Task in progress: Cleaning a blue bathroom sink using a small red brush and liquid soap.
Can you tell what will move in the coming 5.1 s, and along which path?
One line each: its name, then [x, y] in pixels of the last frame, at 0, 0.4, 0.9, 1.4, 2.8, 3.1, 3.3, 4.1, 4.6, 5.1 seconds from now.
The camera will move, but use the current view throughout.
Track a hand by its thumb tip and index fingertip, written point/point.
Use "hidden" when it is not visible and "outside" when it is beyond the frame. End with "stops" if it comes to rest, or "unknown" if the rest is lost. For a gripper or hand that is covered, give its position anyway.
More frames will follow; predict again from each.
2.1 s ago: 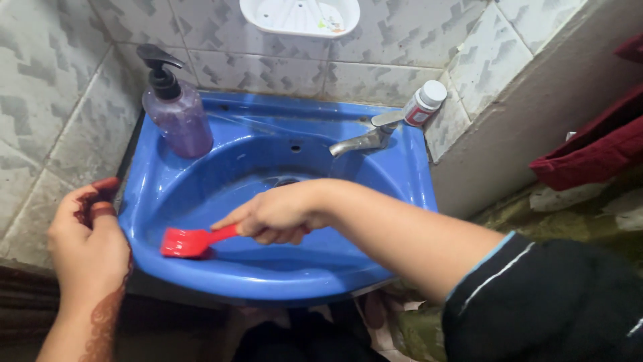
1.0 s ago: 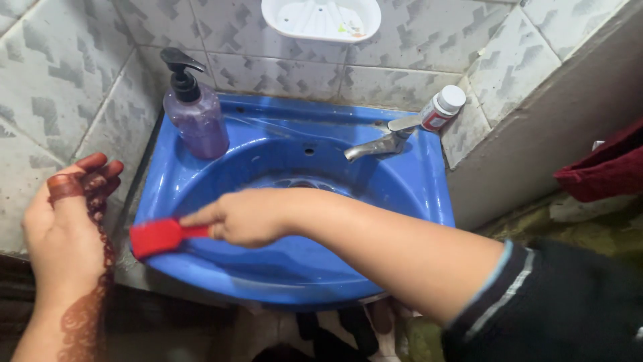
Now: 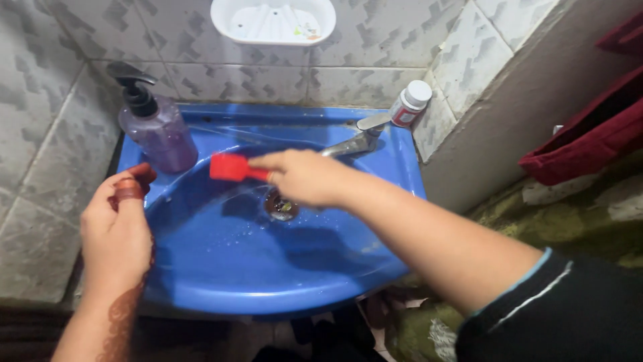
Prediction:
small red brush: [233, 168] [233, 140] [230, 147] [208, 141] [252, 138] [218, 133] [260, 138] [304, 141] [313, 143] [370, 200]
purple soap pump bottle: [159, 132] [159, 132] [152, 135] [94, 145] [159, 134] [160, 128] [156, 133] [168, 140] [209, 148] [209, 148]
left hand: [126, 178]/[144, 169] [184, 166]/[164, 150] [194, 151]/[118, 128] [145, 171]/[67, 144] [193, 154]/[135, 129] [197, 151]/[136, 124] [199, 161]/[126, 135] [200, 174]/[125, 163] [234, 181]/[165, 177] [384, 154]/[380, 130]
right hand: [271, 178]/[250, 161] [258, 169]/[246, 145] [257, 164]/[244, 146] [230, 180]/[218, 150] [278, 175]/[268, 144] [249, 172]/[230, 139] [286, 170]/[273, 143] [324, 182]/[312, 145] [335, 201]/[318, 150] [375, 237]/[372, 235]

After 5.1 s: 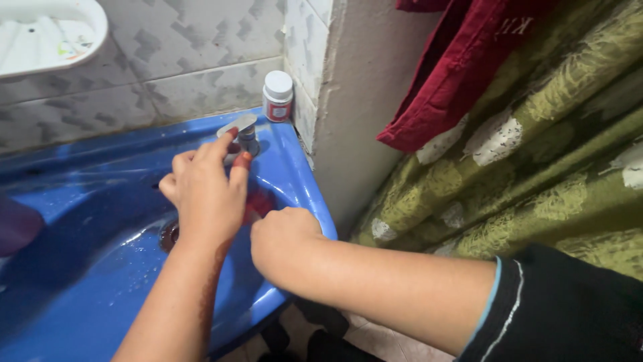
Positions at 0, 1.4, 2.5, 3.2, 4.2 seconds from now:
small red brush: [256, 207] [277, 211] [271, 225] [276, 157] [268, 174]
left hand: [245, 158]/[234, 133] [192, 143]/[194, 142] [220, 103]/[237, 98] [210, 159]/[209, 150] [216, 208]/[224, 210]
right hand: [268, 246]/[271, 243] [307, 242]/[287, 217] [303, 244]/[281, 230] [306, 188]/[285, 160] [302, 209]/[281, 177]

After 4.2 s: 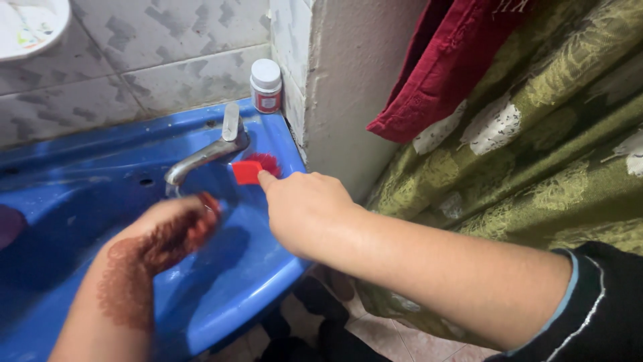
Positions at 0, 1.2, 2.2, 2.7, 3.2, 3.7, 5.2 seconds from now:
small red brush: [252, 170] [228, 220] [167, 264] [111, 294] [39, 344] [24, 344] [97, 314]
left hand: [204, 206]/[212, 207] [240, 128]/[222, 106] [128, 177]/[145, 168] [68, 256]/[88, 237] outside/[19, 255] outside outside
right hand: [288, 207]/[267, 172] [252, 250]/[254, 240] [190, 280]/[168, 271] [152, 295]/[126, 281] [103, 334]/[77, 324] [89, 330]/[63, 320] [132, 308]/[113, 305]

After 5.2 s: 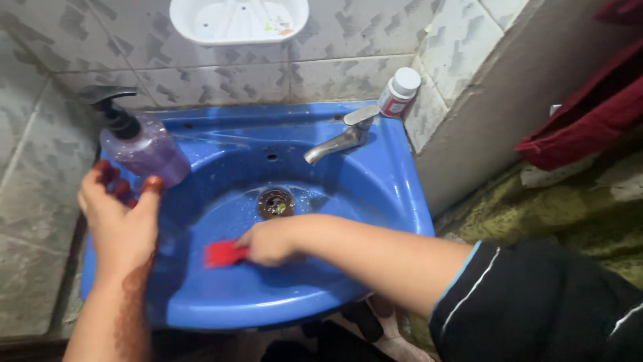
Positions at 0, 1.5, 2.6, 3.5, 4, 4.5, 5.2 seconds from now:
small red brush: [224, 253] [272, 241] [187, 148] [131, 160] [231, 130] [252, 133] [274, 158]
purple soap pump bottle: [146, 149] [204, 217] [157, 240] [122, 229] [185, 210] [235, 194] [225, 137]
left hand: [156, 179]/[108, 161] [226, 188]/[166, 143] [171, 195]/[95, 160] [142, 187]/[51, 126] [206, 178]/[144, 110] [257, 159]/[230, 96] [257, 140]/[214, 55]
right hand: [252, 256]/[233, 251] [297, 256]/[279, 242] [222, 191]/[208, 151] [169, 193]/[149, 163] [264, 163]/[246, 134] [275, 184]/[260, 142] [296, 201]/[290, 166]

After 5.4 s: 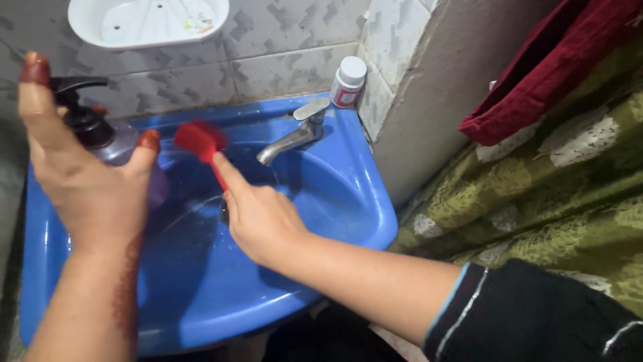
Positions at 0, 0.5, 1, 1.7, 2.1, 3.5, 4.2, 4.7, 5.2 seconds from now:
small red brush: [200, 142] [151, 168] [158, 159] [179, 151] [169, 154] [287, 166] [349, 116] [348, 139] [345, 129]
purple soap pump bottle: [121, 156] [128, 198] [115, 179] [78, 159] [75, 161] [92, 177] stops
left hand: [148, 155]/[44, 85] [141, 191]/[6, 132] [124, 172]/[13, 129] [115, 184]/outside [115, 194]/outside [256, 185]/[234, 172] [296, 150]/[282, 136] [302, 153]/[288, 131] [303, 159]/[287, 129]
right hand: [225, 200]/[217, 158] [187, 215]/[168, 178] [186, 206]/[175, 165] [207, 207]/[196, 160] [208, 195]/[188, 156] [326, 213]/[297, 172] [378, 170]/[356, 126] [384, 194]/[361, 147] [385, 182]/[358, 139]

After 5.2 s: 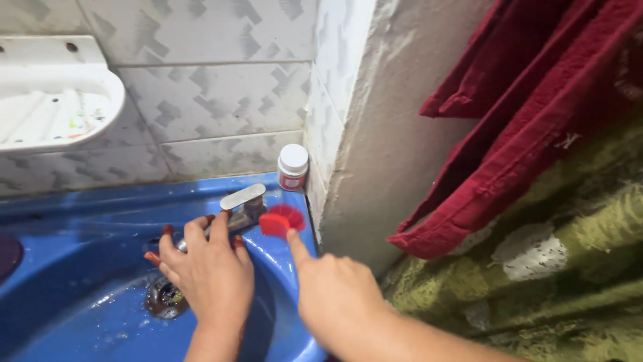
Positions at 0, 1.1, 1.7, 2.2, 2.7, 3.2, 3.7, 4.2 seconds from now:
small red brush: [280, 221] [283, 233] [293, 269] [298, 269] [299, 331] [293, 355] [299, 346] outside
left hand: [239, 246]/[222, 213] [238, 252]/[227, 215] [236, 255]/[228, 217] [239, 263]/[233, 220] [237, 277]/[241, 247] [278, 349]/[278, 328] outside/[296, 320] outside/[296, 339]
right hand: [320, 289]/[297, 231] [311, 274]/[300, 236] [341, 325]/[314, 266] [339, 316]/[312, 265] [342, 356]/[325, 334] [329, 349]/[312, 337] [345, 320]/[325, 319] [333, 360]/[309, 356]

